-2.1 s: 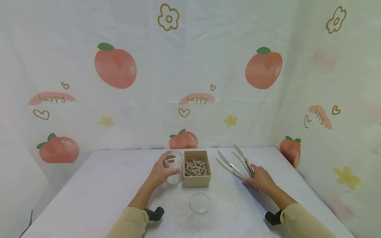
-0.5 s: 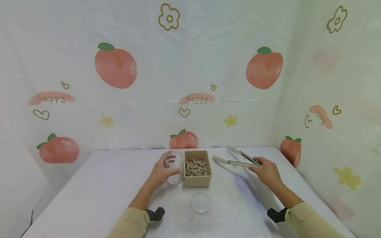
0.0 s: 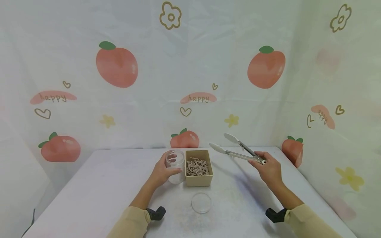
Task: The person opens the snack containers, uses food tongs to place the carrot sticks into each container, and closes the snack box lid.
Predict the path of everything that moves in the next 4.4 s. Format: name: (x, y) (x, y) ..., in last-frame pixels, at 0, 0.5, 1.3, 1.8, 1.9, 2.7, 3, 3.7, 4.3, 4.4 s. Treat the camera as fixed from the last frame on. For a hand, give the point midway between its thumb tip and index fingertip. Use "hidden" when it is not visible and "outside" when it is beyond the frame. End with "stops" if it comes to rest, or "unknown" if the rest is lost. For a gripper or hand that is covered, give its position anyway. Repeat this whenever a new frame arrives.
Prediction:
metal food tongs with white tips: (240, 150) (231, 153) (224, 155) (221, 153) (219, 153) (217, 153) stops
right hand: (251, 158) (243, 159) (235, 153) (231, 145) (228, 144) (216, 149) (216, 153) (216, 152) (215, 154) (214, 155)

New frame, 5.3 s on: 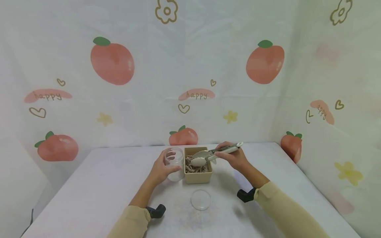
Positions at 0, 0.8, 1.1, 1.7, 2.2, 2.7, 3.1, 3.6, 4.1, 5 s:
metal food tongs with white tips: (215, 153) (215, 154) (216, 154) (218, 150) (220, 146) (222, 140) (217, 136) (204, 140) (203, 142) (218, 144)
bunch of pale brown sticks: hidden hidden hidden (194, 157) (193, 153) (192, 147) (184, 142) (174, 152) (174, 176) (174, 176)
right hand: (214, 153) (214, 152) (214, 154) (216, 149) (219, 144) (222, 138) (217, 133) (203, 138) (201, 139) (217, 142)

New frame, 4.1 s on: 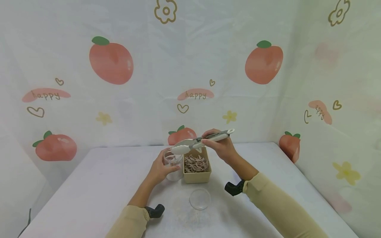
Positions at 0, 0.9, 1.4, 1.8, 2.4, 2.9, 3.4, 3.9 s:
metal food tongs with white tips: (202, 142) (217, 143) (212, 153) (211, 153) (211, 151) (215, 147) (218, 143) (219, 139)
bunch of pale brown sticks: hidden hidden hidden hidden (191, 159) (192, 155) (192, 148) (190, 143)
right hand: (200, 139) (216, 142) (212, 151) (211, 150) (209, 150) (213, 147) (217, 142) (217, 136)

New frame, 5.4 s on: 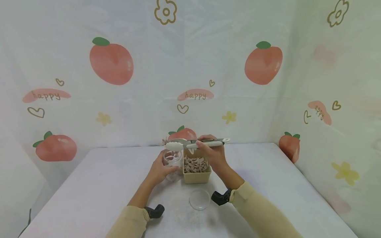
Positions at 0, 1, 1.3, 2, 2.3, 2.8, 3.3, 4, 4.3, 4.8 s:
metal food tongs with white tips: (196, 144) (198, 147) (198, 149) (199, 149) (198, 149) (202, 146) (214, 146) (214, 154) (210, 155) (209, 154)
bunch of pale brown sticks: (167, 143) (167, 146) (167, 149) (169, 151) (168, 153) (173, 174) hidden hidden hidden hidden
right hand: (195, 141) (196, 145) (197, 147) (198, 148) (197, 147) (202, 144) (213, 144) (213, 152) (209, 153) (209, 151)

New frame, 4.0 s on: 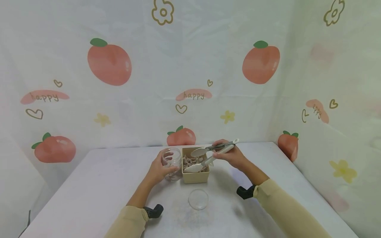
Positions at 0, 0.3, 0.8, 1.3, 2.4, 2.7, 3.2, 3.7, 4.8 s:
metal food tongs with white tips: (213, 153) (209, 154) (208, 154) (208, 154) (212, 151) (213, 149) (215, 144) (216, 139) (215, 125)
bunch of pale brown sticks: hidden hidden hidden hidden (190, 162) (191, 159) (191, 155) (191, 150) (186, 135)
right hand: (211, 152) (208, 152) (207, 151) (208, 151) (211, 149) (211, 147) (214, 143) (215, 137) (213, 122)

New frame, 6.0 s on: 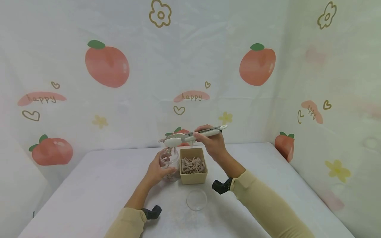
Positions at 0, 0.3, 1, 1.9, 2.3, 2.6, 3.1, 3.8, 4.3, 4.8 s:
metal food tongs with white tips: (194, 136) (193, 141) (193, 147) (206, 141) (211, 145) (211, 149) (210, 153) (205, 154) stops
bunch of pale brown sticks: (167, 146) (167, 152) (169, 159) (170, 175) hidden hidden hidden hidden hidden hidden
right hand: (192, 133) (191, 139) (192, 144) (205, 139) (211, 143) (211, 146) (208, 150) (203, 151) stops

